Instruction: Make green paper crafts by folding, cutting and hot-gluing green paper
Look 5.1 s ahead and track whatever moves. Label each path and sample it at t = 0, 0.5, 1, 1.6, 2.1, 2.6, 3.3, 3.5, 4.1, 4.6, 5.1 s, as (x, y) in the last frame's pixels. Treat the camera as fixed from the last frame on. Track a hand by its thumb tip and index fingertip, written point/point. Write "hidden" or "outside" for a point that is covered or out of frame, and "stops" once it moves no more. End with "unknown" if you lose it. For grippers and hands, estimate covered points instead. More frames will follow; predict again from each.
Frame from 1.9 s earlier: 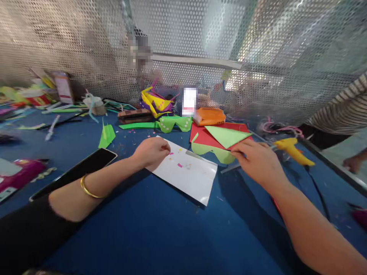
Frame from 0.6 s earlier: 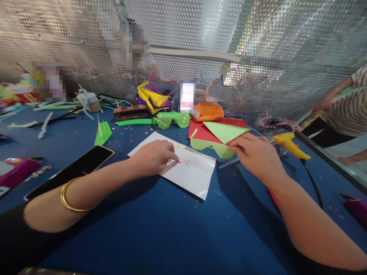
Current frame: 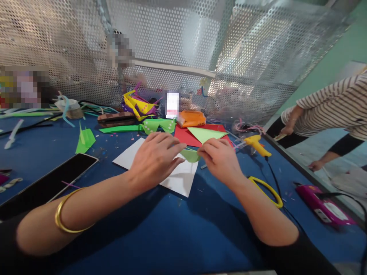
light green paper glasses cutout: (188, 155) (169, 144) (169, 146) (157, 149) (172, 169) (174, 175) (164, 170) stops
yellow hot glue gun: (256, 144) (256, 144) (263, 139) (273, 132) (224, 140) (219, 148) (217, 169) stops
left hand: (182, 158)/(184, 151) (165, 144)/(169, 143) (164, 146)/(166, 150) (162, 141)/(164, 146) (179, 160)/(180, 165) (186, 159)/(186, 162) (178, 149)/(180, 152) stops
right hand: (200, 151)/(198, 154) (260, 176)/(258, 172) unknown

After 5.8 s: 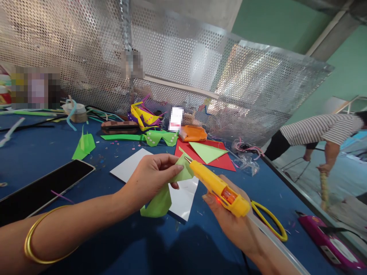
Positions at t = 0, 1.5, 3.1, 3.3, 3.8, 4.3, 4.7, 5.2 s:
light green paper glasses cutout: (168, 186) (168, 186) (156, 165) (150, 159) (125, 150) (122, 150) (124, 153) (125, 154)
yellow hot glue gun: (219, 189) (226, 186) hidden (251, 162) (254, 168) stops
left hand: (185, 166)/(188, 169) (185, 166)/(185, 169) (173, 148)/(171, 146) (167, 139)/(167, 138) (136, 130)/(135, 129) (132, 132)/(133, 131) (135, 134)/(136, 134) (136, 135)/(137, 135)

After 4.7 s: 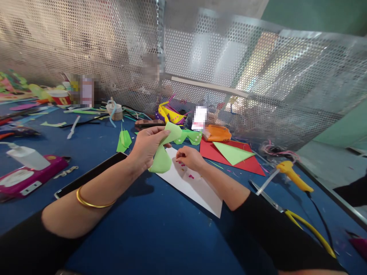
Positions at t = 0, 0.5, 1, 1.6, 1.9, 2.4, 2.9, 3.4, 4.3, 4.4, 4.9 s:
light green paper glasses cutout: (163, 147) (164, 148) (168, 154) (189, 183) (190, 182) (188, 186) stops
tiny pink paper decoration: hidden (177, 161) (191, 147) (210, 164) (209, 164) hidden hidden hidden hidden hidden hidden
left hand: (173, 130)/(172, 131) (174, 132)/(173, 132) (182, 138)/(180, 138) (208, 167)/(205, 163) (203, 170)/(200, 170) (208, 172)/(205, 173) stops
right hand: (178, 159)/(177, 160) (178, 161)/(177, 161) (190, 147)/(193, 150) (212, 163)/(214, 167) (212, 164)/(213, 166) (209, 167)/(209, 171) (207, 168)/(208, 173) (208, 168)/(208, 173) stops

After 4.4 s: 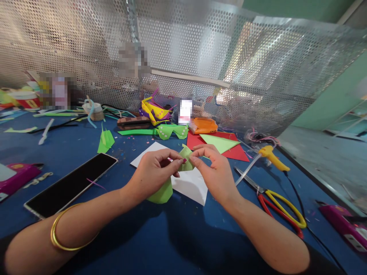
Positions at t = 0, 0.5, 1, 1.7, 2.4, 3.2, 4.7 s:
left hand: (185, 161)/(185, 165) (186, 162)/(185, 166) (186, 163)/(179, 159) (185, 160)/(186, 159) (187, 164)/(188, 164) (185, 158)/(184, 163) (186, 159)/(184, 165)
right hand: (190, 157)/(190, 160) (189, 159)/(190, 163) (190, 157)/(192, 162) (189, 159)/(190, 164) (189, 159)/(191, 163) (193, 155)/(195, 153) (188, 165)/(190, 156)

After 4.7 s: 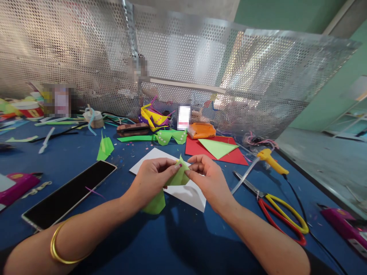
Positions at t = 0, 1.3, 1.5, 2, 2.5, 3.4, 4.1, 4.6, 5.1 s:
light green paper glasses cutout: (167, 186) (164, 180) (164, 178) (164, 180) (161, 178) (161, 180) stops
yellow hot glue gun: (270, 159) (270, 159) (268, 158) (264, 156) (272, 141) (211, 184) stops
tiny pink paper decoration: (181, 164) (178, 153) (179, 152) (179, 154) (176, 150) (177, 152) stops
left hand: (184, 165)/(183, 172) (180, 165)/(177, 166) (180, 166)/(176, 165) (181, 167)/(180, 166) (176, 162)/(174, 165) (177, 162)/(175, 167) (178, 163)/(177, 168) stops
right hand: (186, 171)/(188, 162) (229, 146)/(229, 140) (261, 152)/(262, 144) (268, 164)/(269, 160) (264, 146)/(261, 146) (202, 186)/(206, 189) (202, 186)/(209, 192) (203, 185)/(212, 194) (203, 185)/(213, 194)

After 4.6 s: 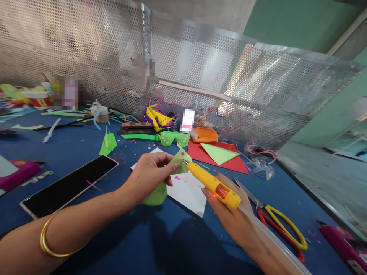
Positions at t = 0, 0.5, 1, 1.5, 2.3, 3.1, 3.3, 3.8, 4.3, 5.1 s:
light green paper glasses cutout: (166, 180) (166, 180) (166, 181) (166, 181) (166, 180) (166, 180) (164, 177) (157, 162) (155, 159) (152, 156)
yellow hot glue gun: (213, 186) (214, 185) (214, 185) (215, 185) (213, 185) (225, 179) (236, 164) (269, 162) (267, 165) (267, 170)
tiny pink paper decoration: (183, 154) (183, 154) (183, 154) (183, 154) (183, 153) (182, 154) (180, 150) (171, 137) (168, 136) (161, 134)
left hand: (182, 165)/(180, 169) (184, 164)/(181, 168) (185, 164)/(182, 168) (184, 164)/(181, 168) (182, 164)/(180, 169) (183, 164)/(179, 169) (181, 159)/(178, 164) (173, 149)/(168, 150) (168, 146)/(166, 149) (162, 144)/(161, 147)
right hand: (205, 189)/(214, 199) (206, 189)/(215, 198) (205, 188)/(213, 197) (206, 187)/(216, 198) (204, 188)/(215, 199) (213, 184)/(215, 195) (226, 169)/(222, 177) (267, 164)/(271, 163) (264, 161)/(269, 165) (168, 165)/(167, 165)

